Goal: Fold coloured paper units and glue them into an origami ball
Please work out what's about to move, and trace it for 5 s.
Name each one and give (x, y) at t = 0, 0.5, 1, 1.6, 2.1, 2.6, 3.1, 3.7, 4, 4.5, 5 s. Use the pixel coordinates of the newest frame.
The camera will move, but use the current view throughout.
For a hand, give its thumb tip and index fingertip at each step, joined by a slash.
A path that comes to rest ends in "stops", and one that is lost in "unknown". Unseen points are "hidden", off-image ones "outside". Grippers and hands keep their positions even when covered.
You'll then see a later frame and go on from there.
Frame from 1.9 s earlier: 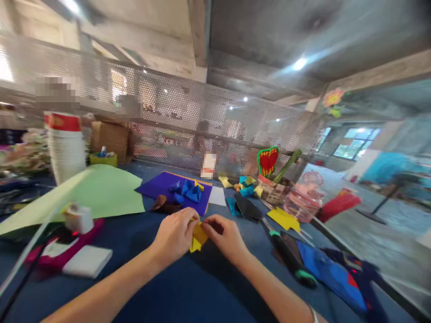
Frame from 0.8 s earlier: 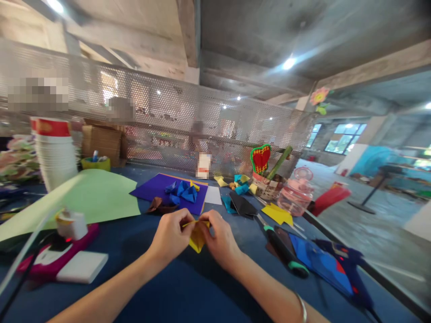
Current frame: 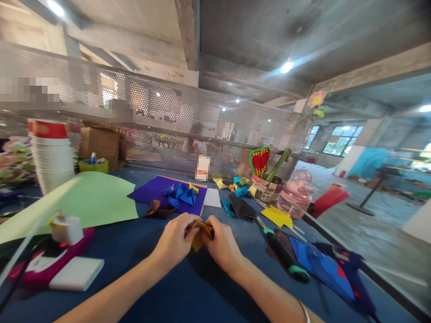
left hand: (196, 228)/(202, 225) (195, 222)/(196, 221) (194, 223)/(194, 225) (195, 226)/(194, 229) (193, 224)/(193, 225) (191, 223)/(192, 226) (199, 227)/(194, 226) (200, 222)/(197, 223) (199, 222)/(195, 223) (194, 221)/(198, 222) (191, 221)/(193, 226)
right hand: (204, 232)/(204, 234) (201, 222)/(200, 226) (205, 218)/(201, 226) (205, 222)/(204, 231) (202, 223)/(200, 227) (201, 226)/(201, 229) (201, 224)/(201, 227) (200, 226)/(196, 234) (200, 224)/(189, 227) (196, 229)/(197, 240) (199, 220)/(197, 221)

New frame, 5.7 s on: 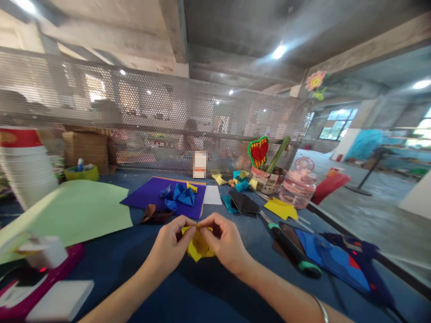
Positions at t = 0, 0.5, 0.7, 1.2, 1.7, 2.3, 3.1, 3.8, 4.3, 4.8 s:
yellow folded paper unit: (199, 244) (197, 245) (195, 246) (196, 248) (197, 252) (199, 249) (202, 244) (197, 231) (202, 232) (197, 244)
left hand: (198, 228)/(199, 229) (201, 231)/(195, 235) (198, 230)/(193, 235) (192, 232)/(192, 239) (195, 233)/(192, 240) (191, 235)/(190, 242) (196, 233)/(194, 238) (186, 223)/(184, 233) (191, 228)/(189, 236) (194, 228)/(197, 234)
right hand: (201, 229)/(199, 229) (200, 233)/(200, 236) (203, 236)/(197, 241) (196, 237)/(199, 233) (201, 236)/(199, 240) (200, 233)/(198, 236) (199, 232)/(200, 235) (196, 229)/(196, 228) (202, 226)/(201, 232) (200, 236)/(203, 243)

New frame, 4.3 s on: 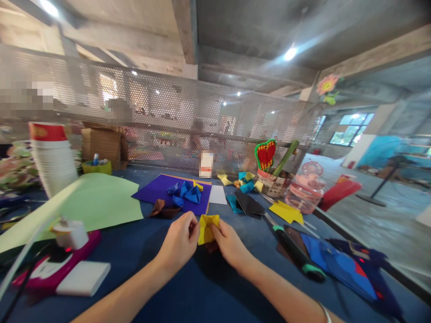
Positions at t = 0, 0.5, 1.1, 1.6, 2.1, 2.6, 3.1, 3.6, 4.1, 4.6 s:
yellow folded paper unit: (208, 229) (204, 239) (205, 236) (206, 236) (206, 239) (204, 239) (206, 241) (205, 243) (203, 241) (204, 245)
left hand: (198, 224)/(196, 231) (202, 225)/(204, 230) (202, 222)/(203, 224) (209, 225)/(207, 226) (208, 227)/(203, 230) (208, 229)/(206, 230) (208, 228)/(206, 231) (209, 229)/(205, 235) (200, 225)/(200, 229) (202, 230)/(203, 234)
right hand: (209, 223)/(207, 229) (207, 232)/(209, 239) (207, 224)/(204, 222) (207, 225)/(207, 227) (208, 227)/(204, 224) (209, 229)/(206, 228) (211, 228)/(207, 233) (211, 229)/(205, 233) (205, 226)/(203, 225) (209, 231)/(209, 235)

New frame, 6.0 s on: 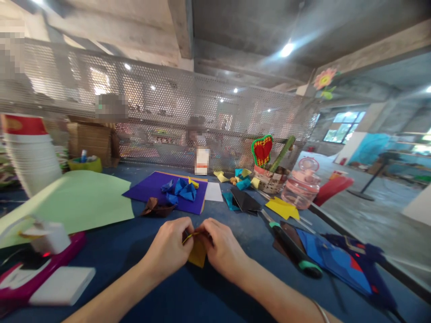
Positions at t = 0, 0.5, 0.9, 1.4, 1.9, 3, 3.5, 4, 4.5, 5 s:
yellow folded paper unit: (197, 249) (200, 251) (196, 227) (197, 229) (197, 229) (197, 234) (194, 240) (191, 242) (197, 246) (200, 237)
left hand: (188, 238)/(190, 240) (186, 243)/(192, 247) (189, 219)/(185, 225) (192, 221)/(187, 227) (193, 222)/(189, 226) (192, 223)/(200, 219) (192, 227)/(193, 231) (191, 229)/(191, 232) (183, 238)/(192, 239) (199, 228)/(201, 228)
right hand: (203, 234)/(198, 237) (207, 243)/(203, 243) (205, 215)/(198, 219) (200, 225)/(192, 224) (203, 226)/(195, 233) (206, 227)/(202, 233) (203, 231)/(197, 230) (199, 230)/(195, 234) (207, 240)/(201, 238) (209, 224)/(206, 229)

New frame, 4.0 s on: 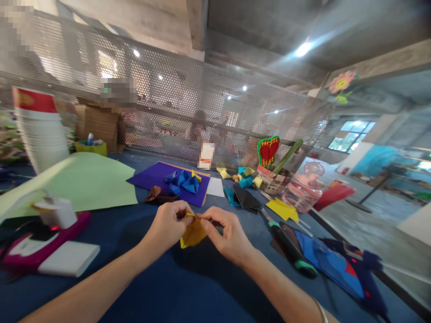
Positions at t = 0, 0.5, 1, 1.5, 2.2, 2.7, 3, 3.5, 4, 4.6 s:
yellow folded paper unit: (193, 231) (198, 236) (201, 228) (197, 224) (193, 222) (193, 220) (194, 217) (193, 216) (192, 221) (192, 223)
dark blue hot glue gun: (355, 255) (355, 255) (355, 255) (355, 255) (355, 255) (351, 258) (362, 254) (227, 230) (215, 240) (214, 242)
left hand: (193, 219)/(193, 222) (184, 227)/(194, 229) (201, 220)/(203, 220) (197, 217)/(198, 218) (197, 216)/(192, 212) (197, 214)/(196, 213) (194, 212)/(196, 212) (187, 213)/(190, 214) (189, 214)/(188, 221) (189, 215)/(188, 223)
right hand: (202, 221)/(197, 224) (208, 231)/(202, 228) (211, 217)/(208, 221) (205, 219)/(201, 217) (325, 278)/(321, 280) (339, 259)/(347, 269) (346, 251)/(347, 258) (223, 238)/(230, 243) (227, 247)/(224, 249) (223, 244)/(222, 246)

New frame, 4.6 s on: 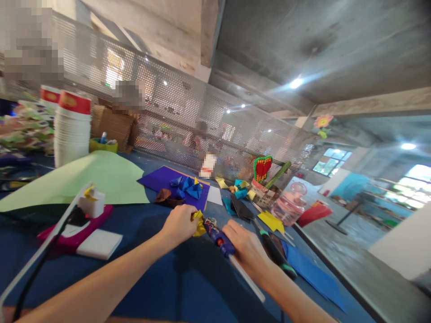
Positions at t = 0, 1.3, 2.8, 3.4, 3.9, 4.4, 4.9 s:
dark blue hot glue gun: (220, 240) (223, 241) (324, 255) (319, 260) stops
right hand: (226, 243)/(225, 244) (229, 242)/(226, 244) (311, 254)/(312, 259) (316, 271)/(321, 272) (230, 216)/(225, 218) (206, 219)/(205, 223) (203, 223)/(203, 226)

